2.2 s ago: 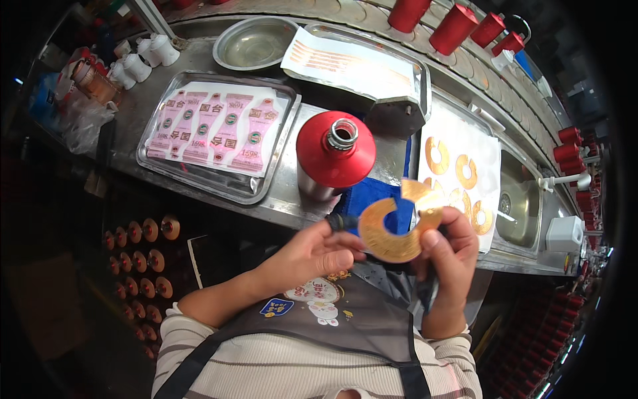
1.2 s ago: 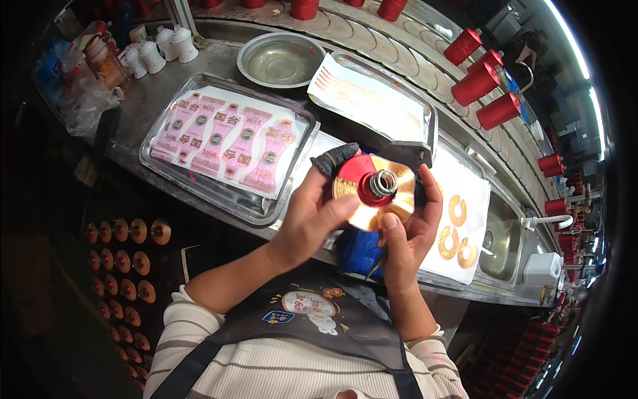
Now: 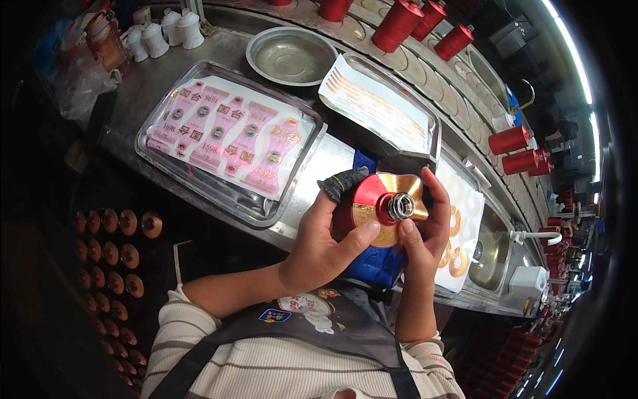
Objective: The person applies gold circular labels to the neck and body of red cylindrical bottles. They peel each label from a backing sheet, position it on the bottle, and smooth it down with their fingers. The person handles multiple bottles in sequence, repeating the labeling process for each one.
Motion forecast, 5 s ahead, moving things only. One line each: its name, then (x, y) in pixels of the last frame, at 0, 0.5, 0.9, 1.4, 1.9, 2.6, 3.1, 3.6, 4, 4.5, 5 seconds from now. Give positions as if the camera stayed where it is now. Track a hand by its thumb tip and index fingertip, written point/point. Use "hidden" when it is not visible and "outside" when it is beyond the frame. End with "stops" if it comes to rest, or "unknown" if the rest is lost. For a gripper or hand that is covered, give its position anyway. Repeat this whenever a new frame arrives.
red cylindrical bottle: (371, 211) (371, 212) (371, 210) (370, 211) (369, 210) (373, 210) (366, 209) (362, 210) stops
gold ring label: (389, 211) (388, 212) (380, 211) (375, 212) (373, 212) (378, 210) (369, 207) (365, 205) (357, 208) stops
dark squeegee scraper: hidden hidden hidden (398, 268) (398, 268) (390, 269) (389, 262) (396, 252) (392, 256) (392, 263) (391, 265)
left hand: (375, 226)/(364, 171) (382, 232)/(367, 174) (371, 225)/(360, 171) (359, 217)/(352, 167) (359, 220)/(355, 169) (357, 263)/(331, 179) (372, 260)/(367, 225) (374, 232)/(362, 171) (352, 250)/(351, 160) (347, 265)/(359, 170) (362, 224)/(371, 173)
right hand: (401, 220)/(424, 172) (405, 211)/(424, 167) (390, 220)/(418, 169) (398, 215)/(413, 168) (399, 207)/(411, 164) (384, 219)/(410, 167) (394, 206)/(407, 166) (392, 196)/(400, 157) (386, 205)/(405, 162) (392, 212)/(413, 168) (381, 205)/(378, 183)

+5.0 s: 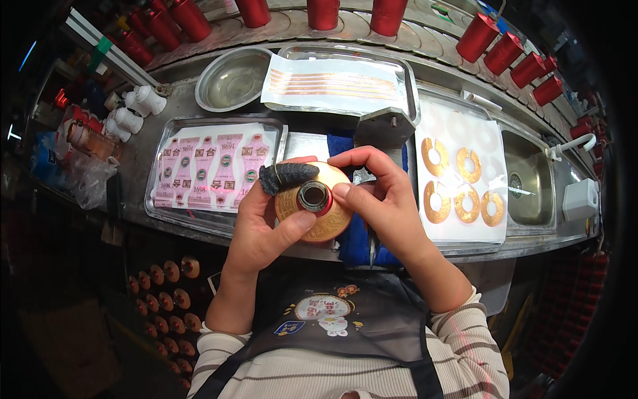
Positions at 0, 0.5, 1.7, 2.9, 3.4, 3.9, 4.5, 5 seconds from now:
red cylindrical bottle: (312, 203) (313, 205) (318, 203) (334, 192) (336, 187) stops
gold ring label: (313, 202) (313, 205) (319, 202) (341, 183) (344, 179) (347, 180) stops
dark squeegee scraper: (373, 247) (374, 252) (383, 169) (337, 231) (372, 210) (357, 221) (356, 219) (367, 216)
left hand: (315, 216)/(309, 161) (320, 229)/(309, 166) (325, 228)/(314, 170) (361, 218)/(320, 167) (349, 226)/(328, 147) (374, 220)/(306, 168) (367, 226)/(324, 155) (359, 228)/(328, 140)
right hand: (335, 188)/(330, 166) (338, 208)/(333, 173) (365, 164)/(375, 144) (353, 234)/(333, 231) (361, 216)/(363, 206) (345, 230)/(341, 218) (347, 228)/(344, 218) (356, 224)/(354, 213)

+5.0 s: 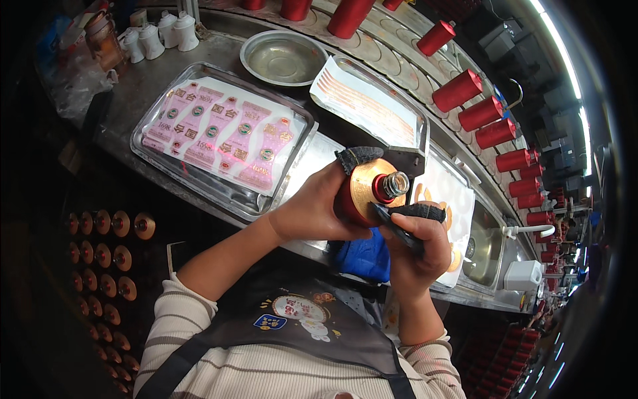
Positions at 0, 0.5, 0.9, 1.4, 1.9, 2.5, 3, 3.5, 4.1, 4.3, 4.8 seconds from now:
red cylindrical bottle: (365, 197) (367, 187) (359, 194) (361, 202) (357, 201) (356, 198) (364, 199) (360, 194) (349, 195) (354, 196) (356, 205)
gold ring label: (377, 192) (375, 182) (365, 188) (369, 203) (369, 203) (360, 198) (379, 192) (372, 187) (354, 188) (358, 195) (360, 204)
dark squeegee scraper: (397, 225) (370, 214) (409, 214) (407, 163) (397, 146) (406, 170) (427, 165) (402, 247) (375, 263) (394, 238) (391, 245)
left hand: (369, 236)/(370, 153) (368, 225)/(363, 163) (365, 227)/(354, 166) (358, 238)/(369, 173) (347, 244)/(368, 177) (342, 237)/(366, 169) (364, 226)/(375, 161) (365, 233)/(351, 150) (355, 229)/(348, 170) (355, 238)/(354, 171) (350, 248)/(361, 170)
right hand: (379, 230)/(393, 219) (361, 233)/(361, 224) (398, 206)/(409, 196) (392, 157)/(398, 146) (384, 140)/(387, 132) (397, 158)/(403, 152) (425, 155)/(429, 150) (380, 235)/(387, 222) (353, 242)/(370, 221) (364, 230)/(388, 205) (362, 245)/(378, 176)

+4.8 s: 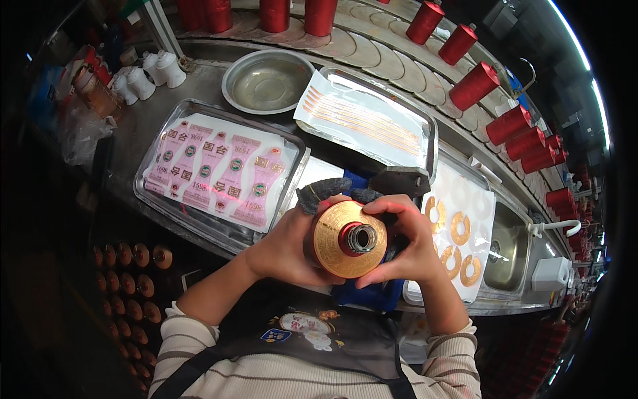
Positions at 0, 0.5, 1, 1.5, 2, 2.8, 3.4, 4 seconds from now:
red cylindrical bottle: (345, 241) (348, 230) (344, 213) (385, 263) (388, 249) (396, 244) (401, 245) (390, 239)
gold ring label: (350, 239) (355, 221) (350, 199) (404, 208) hidden hidden hidden hidden
dark squeegee scraper: (386, 281) (383, 289) (389, 305) (393, 316) (396, 296) (412, 300) (414, 299) (404, 296)
pinkish printed body label: (165, 157) (165, 157) (165, 157) (165, 157) (165, 157) (165, 157) (165, 152) (204, 195)
left hand: (342, 284)/(350, 202) (363, 264)/(350, 206) (360, 252)/(348, 191) (417, 244)/(382, 212) (420, 231)/(379, 190) (174, 130)/(178, 119) (172, 118)/(165, 117) (170, 173)/(176, 159)
right hand: (354, 283)/(367, 208) (354, 269)/(367, 256) (341, 295)/(337, 291) (368, 313)/(408, 275) (379, 300)/(401, 258) (385, 309)/(416, 256) (386, 308)/(416, 258) (382, 299)/(413, 254)

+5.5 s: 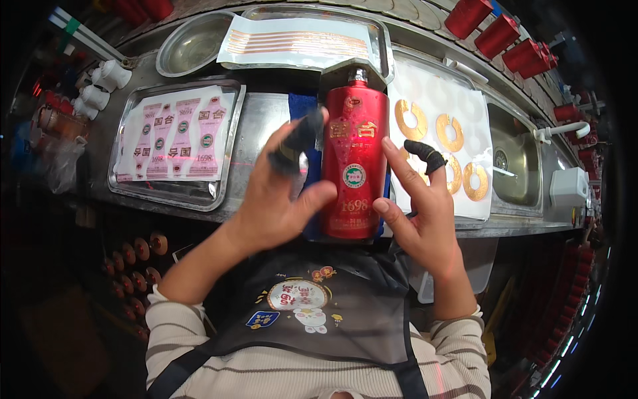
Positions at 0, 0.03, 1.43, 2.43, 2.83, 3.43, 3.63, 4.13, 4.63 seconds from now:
left hand: (336, 180)/(319, 115) (339, 219)/(322, 136) (349, 235)/(332, 138) (347, 210)/(341, 132) unknown
right hand: (370, 204)/(378, 145) (373, 202)/(380, 143) (364, 195)/(391, 122) (361, 207)/(372, 132) stops

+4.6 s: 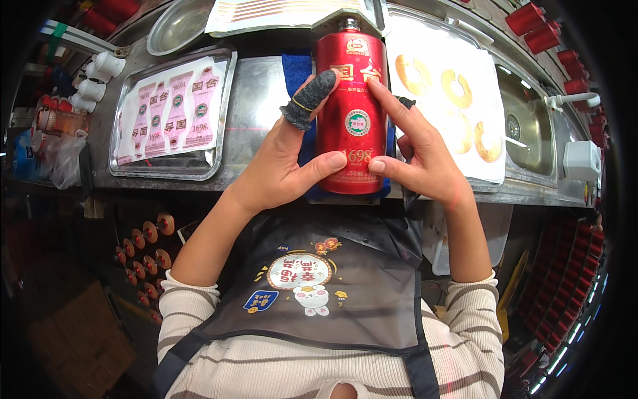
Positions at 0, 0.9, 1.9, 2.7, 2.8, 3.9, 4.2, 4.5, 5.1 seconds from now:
dark squeegee scraper: (410, 195) (409, 180) (413, 198) (412, 206) (412, 206) (385, 21) (404, 59) (403, 37) (390, 178)
pinkish printed body label: (357, 113) (357, 114) (357, 116) (356, 114) (356, 114) (368, 122) (369, 123) (370, 122) (358, 112)
left hand: (342, 162)/(331, 80) (350, 174)/(334, 76) (336, 167)/(319, 79) unknown
right hand: (367, 169)/(373, 84) (360, 159)/(367, 68) (373, 166)/(384, 81) (376, 177)/(381, 90) (377, 177)/(380, 90) (380, 25)/(375, 1) (394, 61)/(403, 36) (397, 43)/(393, 19) (384, 175)/(404, 153)

